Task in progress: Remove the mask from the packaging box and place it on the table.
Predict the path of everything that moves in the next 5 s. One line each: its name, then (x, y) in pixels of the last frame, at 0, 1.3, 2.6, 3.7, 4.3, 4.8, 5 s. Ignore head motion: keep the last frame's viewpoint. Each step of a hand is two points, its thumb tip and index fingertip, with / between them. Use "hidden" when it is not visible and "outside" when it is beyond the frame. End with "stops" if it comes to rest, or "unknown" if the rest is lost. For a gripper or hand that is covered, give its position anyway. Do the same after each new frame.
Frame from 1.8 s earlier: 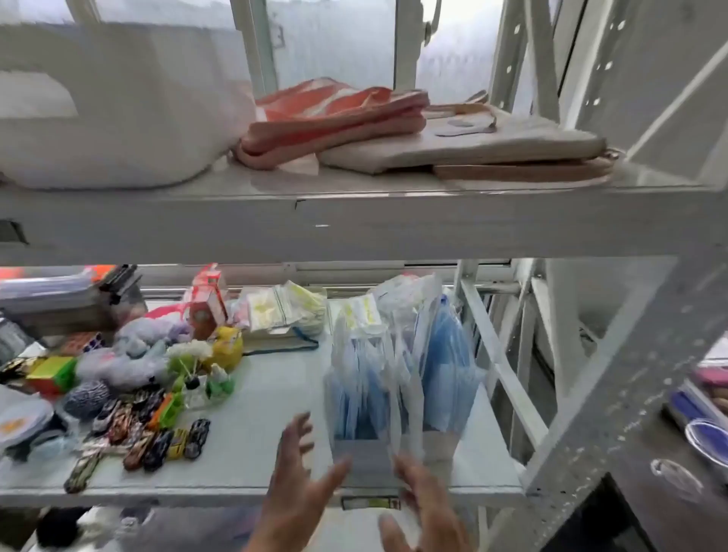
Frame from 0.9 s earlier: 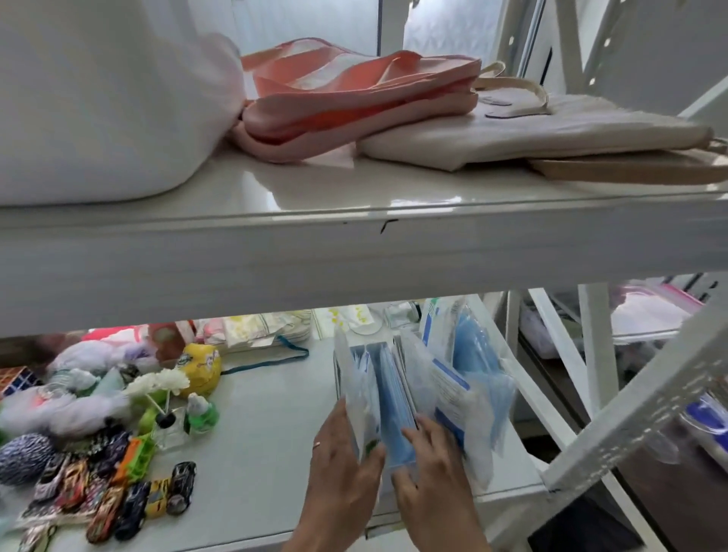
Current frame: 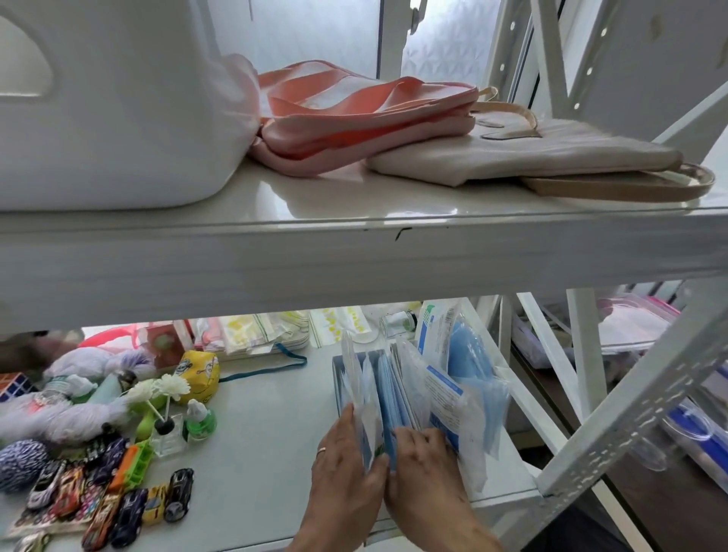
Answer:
bundle of wrapped blue and white masks: (373, 401) (375, 393) (321, 367) (248, 416) stops
stack of wrapped blue masks: (475, 373) (475, 373) (475, 373) (475, 373) (455, 357) (492, 339) (524, 328)
mask pack with blue label stripe: (446, 404) (446, 404) (446, 404) (446, 404) (450, 387) (476, 370) (498, 361)
mask pack with blue label stripe: (435, 336) (435, 336) (435, 336) (435, 336) (433, 335) (464, 314) (477, 307)
left hand: (388, 452)/(356, 398) (387, 423)/(397, 431) (362, 412)/(334, 371) (343, 438)/(323, 394) (511, 457)/(459, 387) (550, 453)/(477, 350) (556, 459)/(487, 330)
right hand: (386, 456)/(388, 427) (374, 434)/(381, 414) (330, 407)/(312, 417) (548, 435)/(564, 415) (463, 363)/(442, 366) (488, 370)/(474, 336) (520, 373)/(499, 326)

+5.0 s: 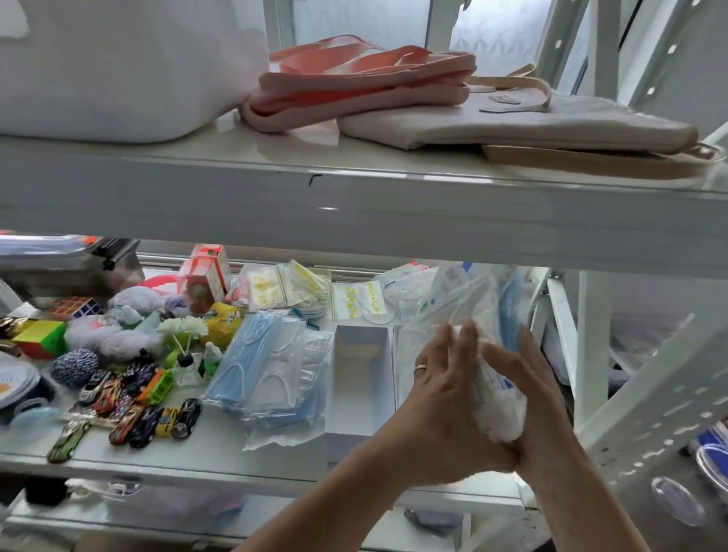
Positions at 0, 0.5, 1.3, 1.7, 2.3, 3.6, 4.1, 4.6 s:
stack of wrapped blue masks: (506, 319) (334, 319) (317, 357) (330, 362) stops
mask pack with blue label stripe: (472, 347) (284, 334) (281, 361) (288, 356) (282, 339) (280, 359) stops
mask pack with blue label stripe: (461, 290) (323, 282) (318, 309) stops
white masks in clear wrap: hidden (265, 313) (272, 340) (280, 346) (280, 372) (274, 394) (274, 395) (266, 402)
left hand: (514, 456)/(468, 315) (301, 415)/(303, 296) (289, 419)/(302, 342) (310, 421)/(309, 343) (312, 415)/(296, 347) (308, 456)/(291, 386) (307, 453)/(289, 386) (297, 459)/(277, 392)
right hand: (483, 359)/(477, 312) (293, 339)/(303, 306) (304, 370)/(327, 344) (306, 372)/(317, 352) (447, 381)/(466, 366) (441, 372)/(459, 358) (431, 376)/(453, 370) (469, 383)/(469, 375)

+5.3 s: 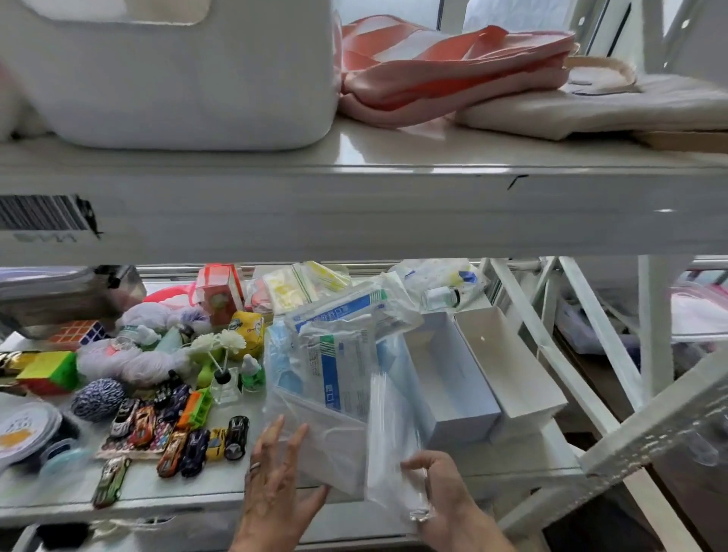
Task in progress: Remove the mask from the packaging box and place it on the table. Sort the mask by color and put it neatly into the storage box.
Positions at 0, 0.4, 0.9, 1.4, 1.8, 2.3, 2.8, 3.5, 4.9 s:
white cardboard box: (508, 370) (508, 370) (508, 370) (508, 370) (542, 390) (534, 394) stops
white masks in clear wrap: (318, 444) (318, 441) (324, 429) (320, 439) (323, 431) (326, 438) (320, 440) (302, 450) (304, 459)
thin stack of wrapped white masks: (394, 450) (385, 405) (392, 395) (401, 395) (401, 395) (401, 395) (402, 377) (321, 430) (383, 397)
left hand: (331, 500)/(305, 428) (355, 504)/(331, 423) (356, 478)/(335, 412) (359, 495)/(329, 430) (358, 497)/(328, 421) (365, 498)/(321, 426) (326, 462)/(287, 415) (268, 428)/(271, 428) (292, 468)/(243, 444)
right hand: (399, 474)/(370, 470) (389, 432)/(387, 427) (385, 435)/(403, 395) (485, 422)/(486, 373) (487, 424)/(486, 410) (376, 407)/(396, 358) (408, 413)/(411, 391) (356, 421)/(355, 423) (388, 405)/(372, 393)

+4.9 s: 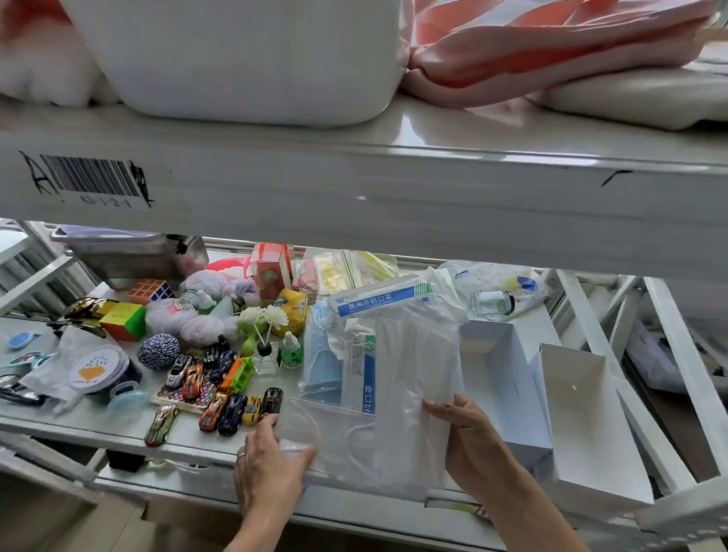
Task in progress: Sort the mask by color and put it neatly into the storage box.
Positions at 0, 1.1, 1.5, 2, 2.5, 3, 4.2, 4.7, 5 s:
mask pack with blue label stripe: (364, 376) (364, 376) (364, 376) (364, 376) (364, 376) (364, 376) (364, 376) (364, 376) (382, 407)
white masks in clear wrap: (330, 442) (345, 429) (392, 441) (416, 432) (428, 398) (538, 434) (559, 394) (568, 413) (566, 412)
thin stack of wrapped white masks: (415, 398) (383, 411) (396, 442) (419, 432) (431, 399) (540, 434) (562, 395) (573, 414) (571, 413)
left hand: (317, 448)/(275, 416) (326, 393)/(295, 355) (380, 388)/(382, 367) (410, 349)/(422, 327) (417, 328)/(419, 312) (516, 333)/(521, 322) (547, 486)/(567, 482) (406, 397)/(385, 367) (380, 404)/(345, 394)
right hand: (420, 408)/(404, 392) (385, 429)/(367, 411) (398, 453)/(364, 417) (417, 422)/(387, 397) (428, 481)/(449, 375) (539, 444)/(518, 438) (552, 399)/(548, 393) (574, 365)/(589, 359) (523, 345)/(545, 321)

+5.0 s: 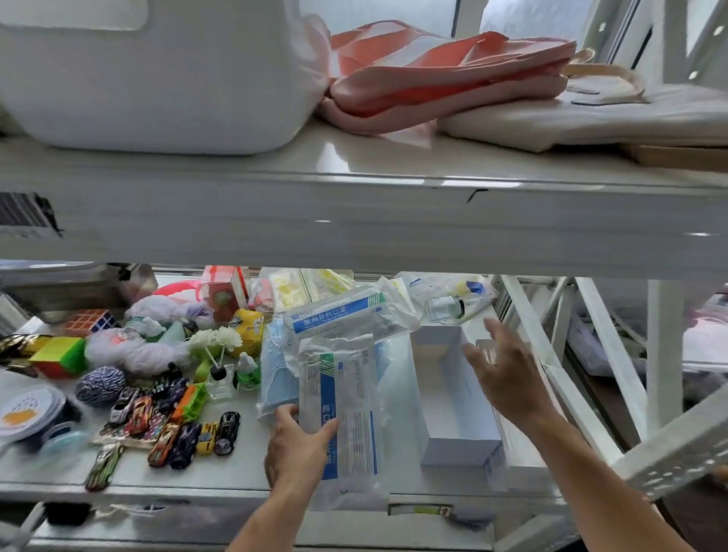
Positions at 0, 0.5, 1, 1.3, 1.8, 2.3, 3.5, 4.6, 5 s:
stack of wrapped blue masks: (380, 370) (380, 370) (380, 370) (380, 370) (380, 370) (334, 379) (315, 389) (302, 416) (297, 420)
mask pack with blue label stripe: (339, 419) (310, 399) (381, 335) (358, 328) (393, 324) (402, 378) (408, 370) stops
mask pack with blue label stripe: (341, 314) (341, 314) (328, 326) (316, 323) (396, 331) (397, 372) (382, 369) stops
left hand: (338, 417)/(303, 411) (303, 402)/(298, 400) (283, 357)/(293, 335) (311, 333)/(313, 330) (352, 414)/(352, 395) (336, 452)/(343, 407) (298, 404)/(293, 391) (265, 420)/(299, 400) (274, 436)/(281, 416)
right hand: (466, 345)/(486, 321) (358, 358)/(374, 342) (394, 349)/(378, 347) (372, 329)/(359, 327) (396, 294)/(407, 307) (400, 377)/(419, 330) (317, 378)/(321, 356) (322, 418)/(301, 396) (321, 430)/(303, 408)

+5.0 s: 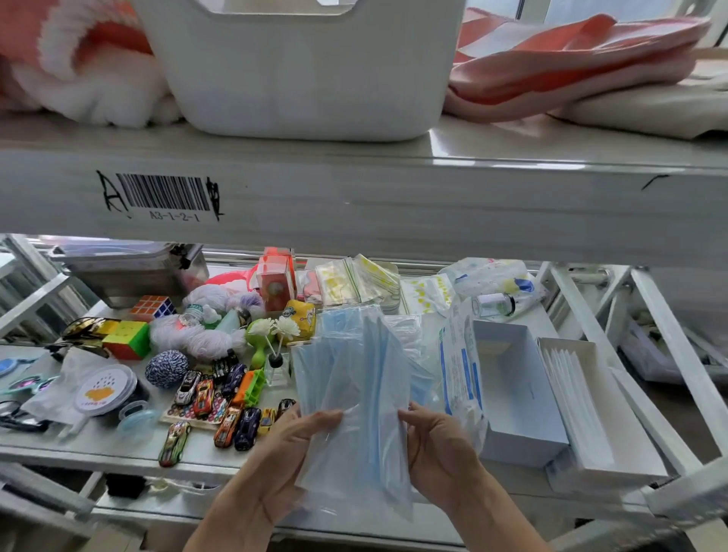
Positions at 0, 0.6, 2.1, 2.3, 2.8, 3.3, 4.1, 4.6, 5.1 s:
stack of wrapped blue masks: (358, 410) (390, 435) (542, 386) (545, 387) (513, 384) (510, 408) hidden (612, 447) (666, 433)
left hand: (352, 423)/(352, 405) (336, 397)/(362, 410) (409, 396)/(427, 389) (422, 392)/(432, 394) (422, 401)/(442, 400) (423, 407)/(419, 411) (401, 396)/(421, 420) (388, 410)/(402, 422) (388, 405)/(400, 420)
right hand: (391, 420)/(370, 398) (393, 396)/(379, 413) (458, 395)/(447, 381) (445, 407)/(438, 400) (472, 401)/(456, 397) (467, 427)/(454, 419) (525, 422)/(530, 404) (489, 424)/(483, 415) (514, 409)/(510, 397)

